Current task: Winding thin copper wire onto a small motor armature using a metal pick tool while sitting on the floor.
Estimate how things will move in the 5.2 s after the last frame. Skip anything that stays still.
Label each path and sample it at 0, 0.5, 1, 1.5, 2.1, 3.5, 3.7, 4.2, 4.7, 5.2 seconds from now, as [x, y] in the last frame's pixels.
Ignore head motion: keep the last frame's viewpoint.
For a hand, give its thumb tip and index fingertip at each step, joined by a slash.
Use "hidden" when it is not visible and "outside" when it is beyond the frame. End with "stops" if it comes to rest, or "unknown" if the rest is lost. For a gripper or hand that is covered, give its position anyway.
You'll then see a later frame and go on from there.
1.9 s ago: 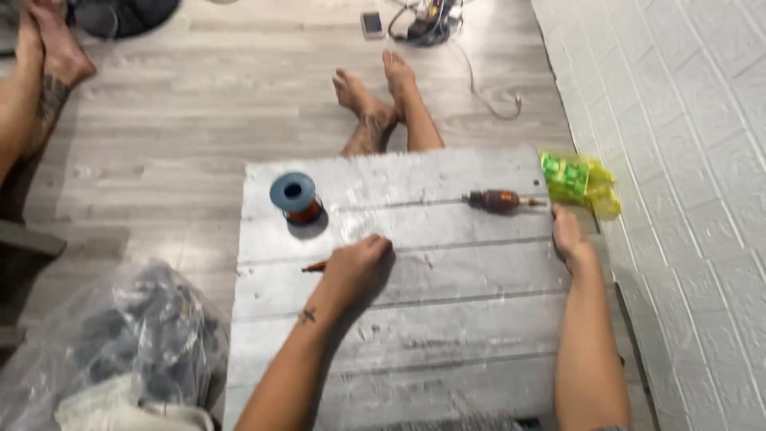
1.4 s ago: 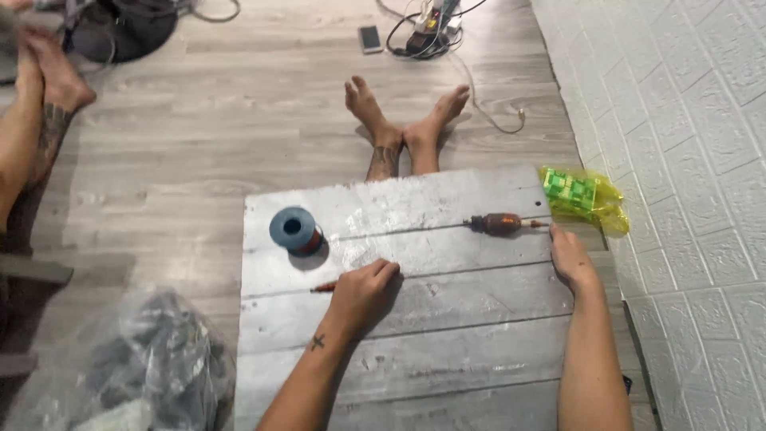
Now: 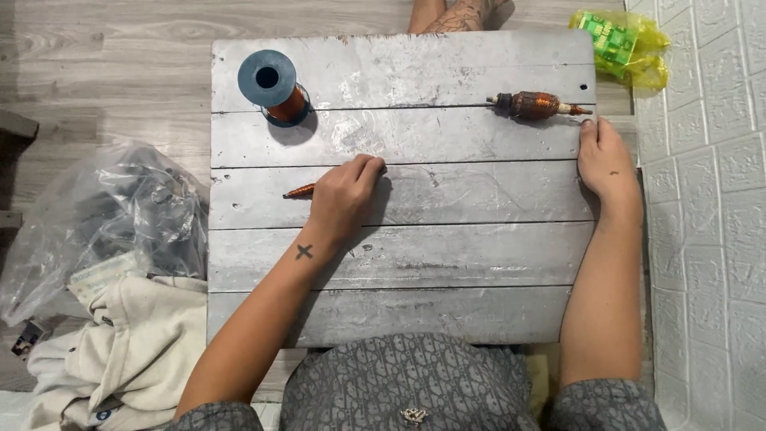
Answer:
metal pick wrapped in copper wire: [314, 188] [336, 198] hidden hidden [313, 175] [303, 174] [304, 174] [303, 174] [299, 173] [293, 172]
thin copper wire strand: hidden [445, 164] [453, 164] [442, 143] [460, 128] [456, 130] stops
left hand: [379, 175]/[381, 163] [374, 177]/[375, 180] [370, 174]/[371, 177] [342, 148]/[343, 153] [339, 149]/[337, 146] [338, 151]/[338, 147] [338, 152]/[338, 147] [337, 152]/[337, 146] [333, 147]/[333, 141] [327, 143]/[324, 137]
right hand: [590, 126]/[588, 128] [462, 174]/[480, 134] [532, 146]/[517, 127] [545, 139]/[532, 140] [545, 145]/[551, 107] [586, 132]/[583, 123] [591, 132]/[587, 127] [607, 141]/[579, 118] [599, 127]/[600, 113] [589, 147]/[598, 137]

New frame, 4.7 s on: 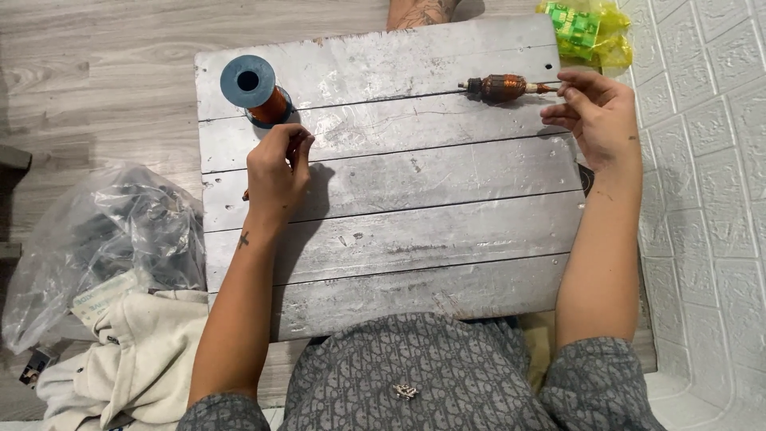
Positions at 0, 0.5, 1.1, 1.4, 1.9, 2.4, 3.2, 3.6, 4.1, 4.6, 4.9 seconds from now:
thin copper wire strand: [425, 114] [424, 113] [423, 113] [422, 118] hidden hidden hidden hidden [438, 132] hidden hidden
left hand: [308, 139]/[306, 133] [302, 135]/[296, 130] [296, 134]/[293, 130] [294, 134]/[292, 128] [298, 135]/[295, 128] [298, 137]/[297, 129] [309, 143]/[311, 140] [309, 147]/[312, 141] [309, 145]/[311, 140] [310, 151]/[317, 141] [317, 149]/[320, 141]
right hand: [562, 90]/[561, 76] [556, 111]/[562, 99] [563, 96]/[556, 97] [581, 109]/[579, 112] [580, 81]/[582, 88] [583, 74]/[578, 90] [614, 63]/[584, 65] [599, 84]/[600, 111] [634, 89]/[616, 87] [606, 74]/[597, 31] [618, 69]/[570, 53]

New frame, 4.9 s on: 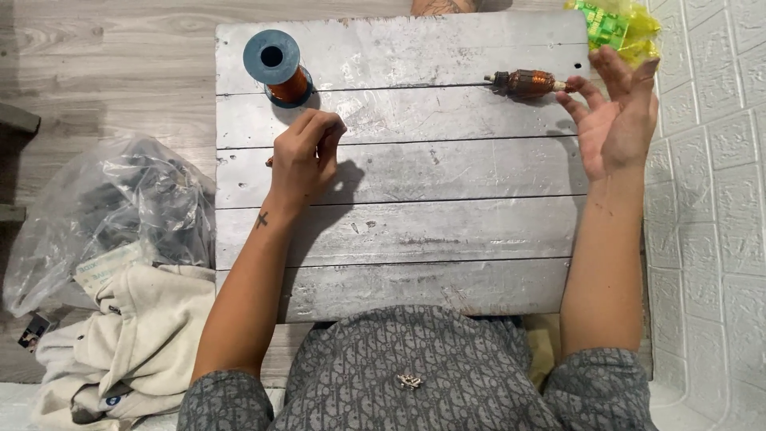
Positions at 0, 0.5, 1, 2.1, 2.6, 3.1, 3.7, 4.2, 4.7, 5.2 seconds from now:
metal pick wrapped in copper wire: [305, 146] [303, 146] [301, 143] [317, 151] [314, 148] [316, 149] [316, 151] [317, 151] stops
thin copper wire strand: hidden hidden hidden hidden hidden [446, 151] [433, 143] [426, 143] hidden hidden
left hand: [335, 132]/[340, 124] [332, 131]/[336, 124] [331, 128]/[334, 122] [350, 145]/[360, 140] [341, 144]/[354, 134] [345, 150]/[356, 140] [348, 147]/[356, 142] [350, 146]/[357, 142] [357, 148]/[361, 145] [359, 137]/[368, 144]
right hand: [658, 70]/[605, 50] [639, 75]/[636, 94] [646, 83]/[640, 116] [707, 144]/[721, 63] [625, 97]/[607, 36] [547, 177]/[529, 164] [525, 171]/[503, 151] [512, 217]/[491, 145] [549, 132]/[514, 133] [556, 120]/[524, 110]

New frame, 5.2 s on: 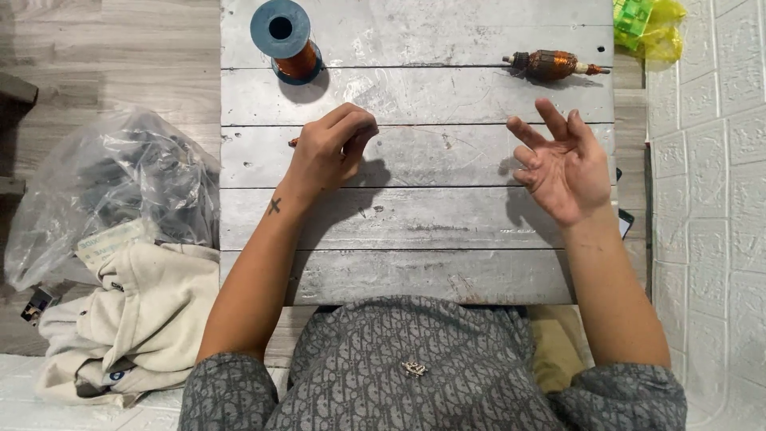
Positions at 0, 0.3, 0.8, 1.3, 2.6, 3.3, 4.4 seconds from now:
metal pick wrapped in copper wire: [332, 136] [318, 129] [310, 128] hidden [309, 125] hidden [364, 160]
thin copper wire strand: hidden hidden [469, 150] [489, 170] hidden hidden hidden
left hand: [369, 121]/[379, 129] [347, 119]/[356, 115] [337, 118]/[346, 114] [333, 118]/[340, 112] [349, 120]/[352, 113] [263, 87]/[269, 76] [415, 169]/[418, 162]
right hand: [576, 110]/[543, 99] [574, 147]/[578, 88] [592, 211]/[584, 170] [615, 245]/[613, 221] [702, 186]/[710, 122] [759, 195]/[745, 176] [403, 178]/[391, 115]

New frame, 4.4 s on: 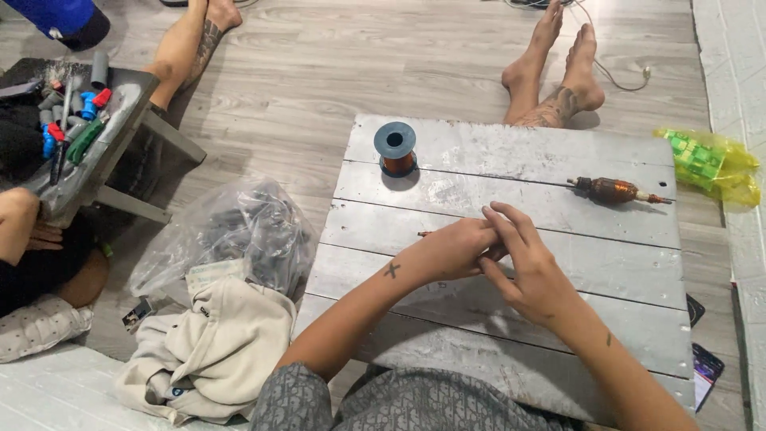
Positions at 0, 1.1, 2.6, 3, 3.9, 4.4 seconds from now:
metal pick wrapped in copper wire: [452, 239] [468, 277] [479, 239] [451, 220] [480, 215] [477, 210]
left hand: [494, 255]/[498, 249] [497, 288]/[486, 289] [495, 245]/[491, 244] [457, 221]/[459, 215] [484, 217]/[484, 212] [481, 214]/[485, 209]
right hand: [484, 259]/[484, 208] [507, 243]/[505, 242] [515, 251]/[515, 246] [641, 293]/[647, 273] [703, 396]/[711, 364] [707, 403]/[729, 369]

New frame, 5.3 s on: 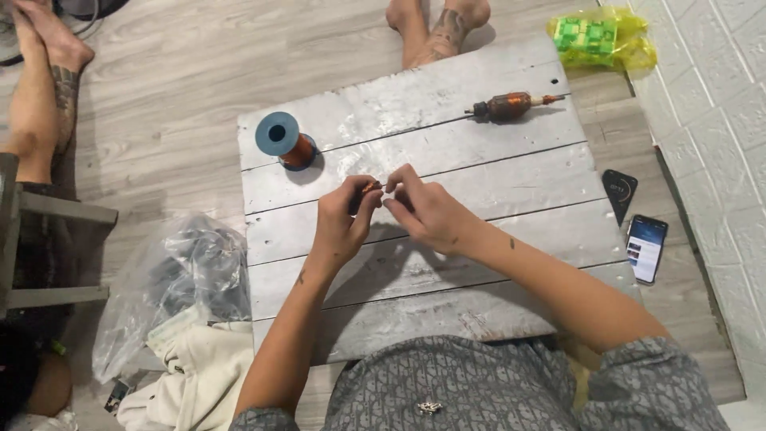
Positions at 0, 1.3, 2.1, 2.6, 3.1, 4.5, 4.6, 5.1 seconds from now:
metal pick wrapped in copper wire: [366, 189] [369, 195] [383, 218] [372, 215] [362, 200] [392, 251] [394, 250] [362, 200]
left hand: [378, 188]/[380, 185] [379, 201]/[382, 195] [389, 219]/[387, 225] [377, 220]/[379, 231] [371, 211]/[372, 214] [393, 257]/[390, 271] [393, 258]/[394, 266] [371, 210]/[372, 212]
right hand: [391, 202]/[391, 189] [398, 207]/[396, 205] [400, 219]/[404, 218] [390, 217]/[397, 217] [391, 220]/[394, 219] [396, 215]/[395, 211] [394, 225]/[393, 219] [395, 214]/[393, 213]

